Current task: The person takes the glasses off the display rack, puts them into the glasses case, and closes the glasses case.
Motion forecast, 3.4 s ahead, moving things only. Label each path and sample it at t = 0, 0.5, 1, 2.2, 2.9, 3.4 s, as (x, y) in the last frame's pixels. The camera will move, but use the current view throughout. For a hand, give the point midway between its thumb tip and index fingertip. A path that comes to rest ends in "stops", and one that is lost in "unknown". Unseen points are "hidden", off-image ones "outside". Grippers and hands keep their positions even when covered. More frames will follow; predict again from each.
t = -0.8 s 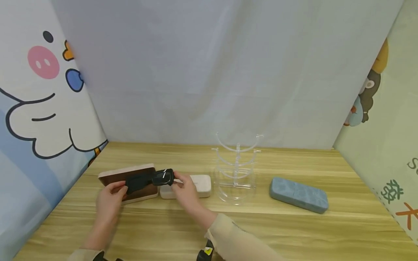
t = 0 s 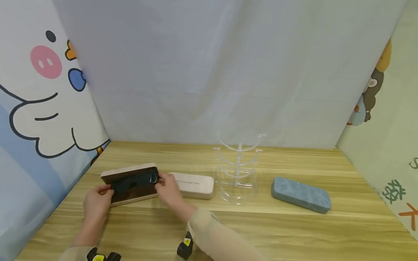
black sunglasses: (135, 181) (131, 185) (132, 188) (130, 192) (130, 192) hidden
left hand: (115, 185) (114, 185) (116, 187) (109, 175) (112, 183) (113, 189)
right hand: (158, 176) (157, 179) (155, 183) (154, 172) (156, 177) (158, 186)

